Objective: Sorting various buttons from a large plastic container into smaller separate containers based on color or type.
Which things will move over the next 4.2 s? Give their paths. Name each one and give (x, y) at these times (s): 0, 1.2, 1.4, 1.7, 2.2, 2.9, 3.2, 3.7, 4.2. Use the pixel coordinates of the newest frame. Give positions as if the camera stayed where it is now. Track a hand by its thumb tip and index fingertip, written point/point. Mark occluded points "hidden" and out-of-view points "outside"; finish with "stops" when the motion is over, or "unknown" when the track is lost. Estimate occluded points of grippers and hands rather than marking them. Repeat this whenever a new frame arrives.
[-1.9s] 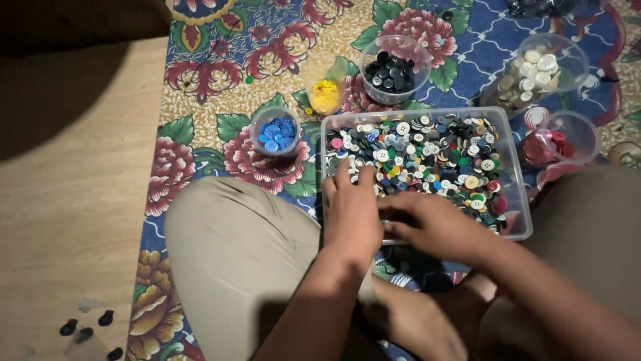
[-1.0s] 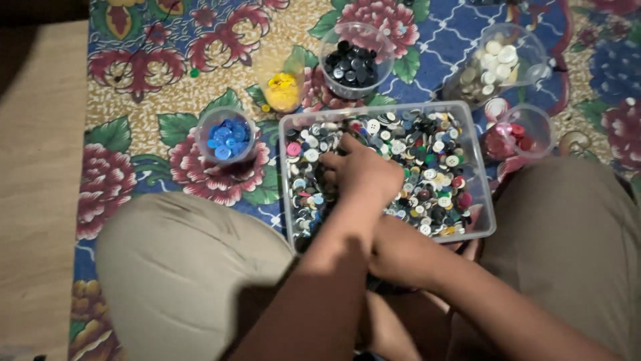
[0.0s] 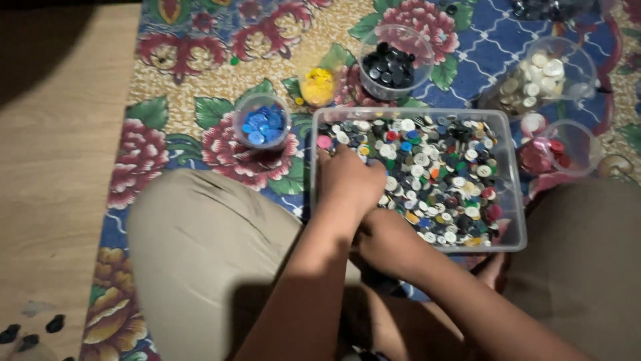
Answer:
left hand: (372, 165)/(342, 153) (327, 185)/(336, 171) (323, 181)/(327, 160) (312, 189)/(324, 188) (310, 192)/(319, 200) (339, 199)/(341, 198) (339, 191)/(341, 184) (336, 184)/(336, 182) (391, 206)/(380, 185)
right hand: (360, 240)/(355, 243) (402, 228)/(382, 215) (369, 242)/(355, 239) (380, 227)/(369, 219) (380, 226)/(372, 220) (390, 202)/(382, 174) (368, 208)/(364, 202) (366, 216)/(353, 197) (432, 191)/(418, 179)

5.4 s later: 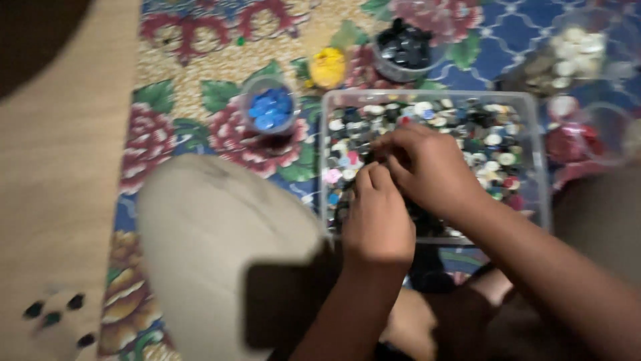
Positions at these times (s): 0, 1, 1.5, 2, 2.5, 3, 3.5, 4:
small black button: hidden hidden hidden hidden (370, 134) (369, 136) (386, 176) (439, 92)
left hand: (388, 202)/(382, 182) (351, 204)/(339, 187) (358, 190)/(357, 186) (362, 193)/(363, 184) (370, 194)/(369, 192) (368, 189)/(367, 189) (381, 181)/(378, 179) (386, 189)/(382, 175)
right hand: (392, 162)/(378, 150) (372, 166)/(376, 162) (476, 151)/(462, 137) (460, 159)/(451, 148) (361, 147)/(359, 129) (362, 145)/(361, 135) (397, 172)/(379, 166) (449, 80)/(437, 87)

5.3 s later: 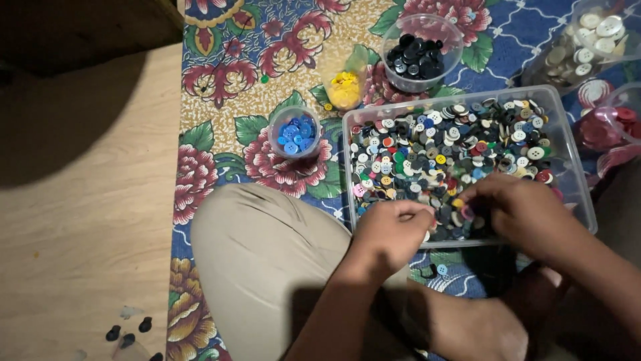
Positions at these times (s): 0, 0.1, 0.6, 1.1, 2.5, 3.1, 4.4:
left hand: (425, 218)/(433, 219) (425, 214)/(414, 199) (400, 203)/(386, 163) (423, 224)/(439, 224) (398, 215)/(404, 170) (395, 217)/(405, 198) (458, 189)/(454, 178)
right hand: (501, 215)/(467, 204) (513, 209)/(474, 195) (455, 195)/(440, 175) (507, 202)/(469, 201) (505, 189)/(472, 166) (467, 208)/(457, 196) (474, 182)/(457, 184)

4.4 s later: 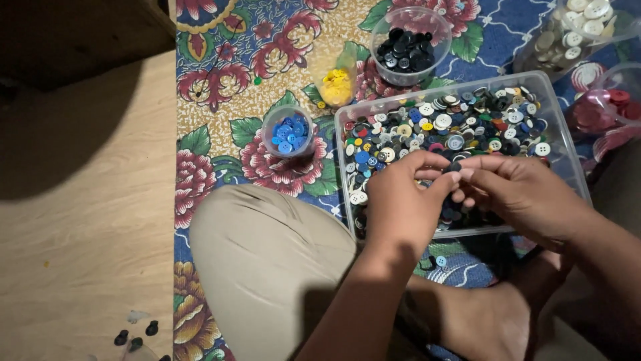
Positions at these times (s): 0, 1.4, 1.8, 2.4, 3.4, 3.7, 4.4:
left hand: (452, 181)/(448, 170) (440, 182)/(442, 179) (443, 184)/(446, 181) (420, 189)/(418, 172) (401, 207)/(408, 190) (406, 205)/(406, 191) (429, 208)/(430, 177)
right hand: (470, 173)/(454, 177) (483, 166)/(463, 146) (481, 171)/(455, 156) (490, 167)/(461, 162) (515, 174)/(503, 136) (449, 210)/(416, 186) (510, 178)/(506, 158)

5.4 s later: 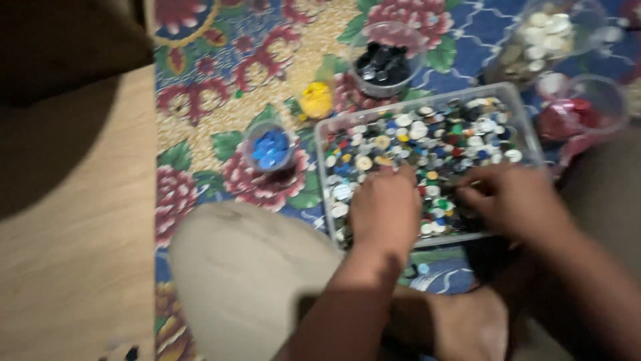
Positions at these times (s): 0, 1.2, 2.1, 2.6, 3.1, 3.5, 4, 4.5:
small black button: hidden (425, 195) (426, 173) hidden hidden hidden hidden hidden
left hand: (406, 192)/(402, 185) (421, 195)/(416, 183) (422, 205)/(410, 185) (419, 219)/(409, 193) (417, 223)/(408, 199) (409, 219)/(402, 201) (406, 218)/(400, 201) (406, 224)/(401, 207)
right hand: (469, 196)/(467, 187) (436, 200)/(424, 195) (438, 173)/(431, 175) (441, 107)/(434, 99) (429, 195)/(412, 153) (472, 222)/(422, 199) (487, 177)/(494, 157) (459, 188)/(438, 176)

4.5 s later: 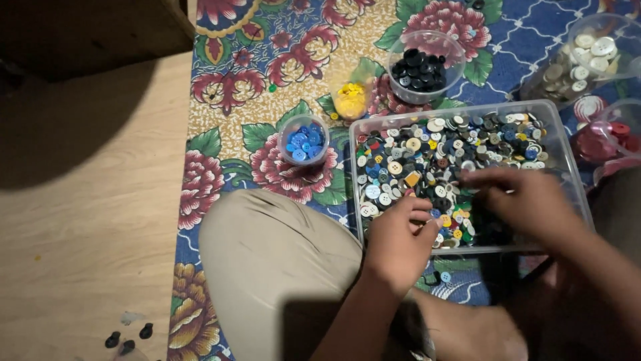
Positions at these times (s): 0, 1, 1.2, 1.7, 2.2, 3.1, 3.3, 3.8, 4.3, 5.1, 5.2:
left hand: (435, 225)/(430, 209) (435, 240)/(424, 200) (435, 241)/(427, 203) (455, 239)/(463, 237) (443, 225)/(447, 202) (417, 216)/(408, 178) (414, 222)/(406, 184) (412, 230)/(409, 183) (431, 234)/(439, 193) (428, 230)/(444, 208) (437, 225)/(446, 189)
right hand: (488, 196)/(467, 182) (472, 212)/(465, 196) (471, 208)/(469, 199) (501, 198)/(503, 197) (483, 109)/(483, 130) (449, 201)/(439, 163) (457, 215)/(416, 177) (519, 212)/(518, 199) (483, 202)/(475, 186) (490, 214)/(463, 195) (503, 207)/(468, 186)

